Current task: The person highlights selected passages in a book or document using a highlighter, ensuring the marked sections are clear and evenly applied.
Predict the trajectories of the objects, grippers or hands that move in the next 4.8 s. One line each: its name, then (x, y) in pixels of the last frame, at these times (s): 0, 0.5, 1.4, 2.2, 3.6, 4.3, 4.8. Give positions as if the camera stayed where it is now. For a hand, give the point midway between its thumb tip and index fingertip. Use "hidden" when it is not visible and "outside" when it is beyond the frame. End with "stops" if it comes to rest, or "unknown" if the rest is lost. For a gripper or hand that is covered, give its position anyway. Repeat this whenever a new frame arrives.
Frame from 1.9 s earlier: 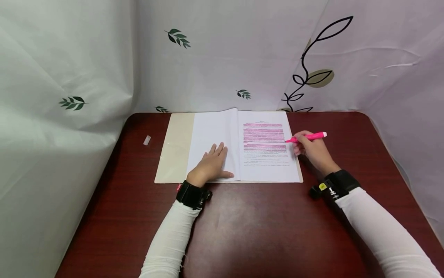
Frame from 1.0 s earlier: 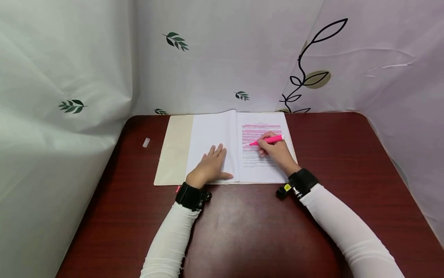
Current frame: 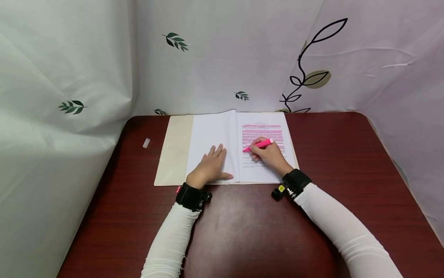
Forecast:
pink highlighter: (259, 145) (259, 145) (259, 145) (261, 145) (266, 144) (269, 144) (271, 144)
right hand: (248, 148) (247, 149) (248, 149) (250, 149) (255, 148) (257, 148) (259, 148)

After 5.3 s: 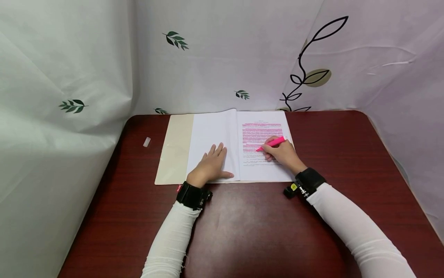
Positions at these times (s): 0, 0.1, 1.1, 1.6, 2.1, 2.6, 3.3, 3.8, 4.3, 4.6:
pink highlighter: (273, 144) (273, 143) (276, 143) (279, 143) (281, 144) (283, 143) (285, 144) (287, 143) (290, 144) (292, 144)
right hand: (261, 147) (262, 147) (266, 147) (267, 147) (270, 148) (271, 148) (273, 147) (276, 147) (279, 148) (280, 148)

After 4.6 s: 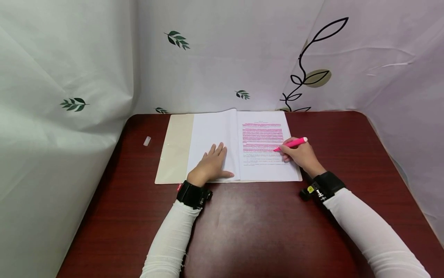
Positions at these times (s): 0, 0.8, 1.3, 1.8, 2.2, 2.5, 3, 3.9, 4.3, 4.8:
pink highlighter: (292, 144) (295, 144) (296, 144) (298, 144) (299, 144) (300, 144) (303, 144) (309, 140) (295, 135) (273, 136)
right hand: (280, 148) (283, 147) (284, 147) (286, 147) (287, 147) (288, 147) (290, 147) (294, 140) (281, 136) (261, 138)

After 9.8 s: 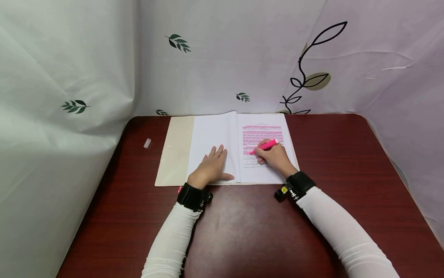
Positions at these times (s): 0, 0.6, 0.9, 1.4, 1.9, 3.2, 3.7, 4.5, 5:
pink highlighter: (266, 146) (268, 146) (269, 146) (272, 146) (274, 146) (279, 147) (282, 146) (286, 147) (289, 147)
right hand: (254, 151) (256, 151) (258, 151) (260, 151) (263, 151) (268, 151) (270, 151) (274, 151) (277, 151)

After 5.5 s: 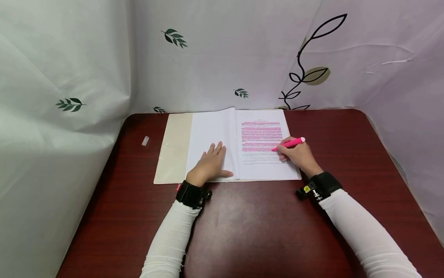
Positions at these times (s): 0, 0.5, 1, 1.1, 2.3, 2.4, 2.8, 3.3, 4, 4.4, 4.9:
pink highlighter: (290, 144) (294, 144) (306, 139) (307, 139) (311, 141) stops
right hand: (278, 148) (282, 145) (292, 138) (293, 139) (298, 139) stops

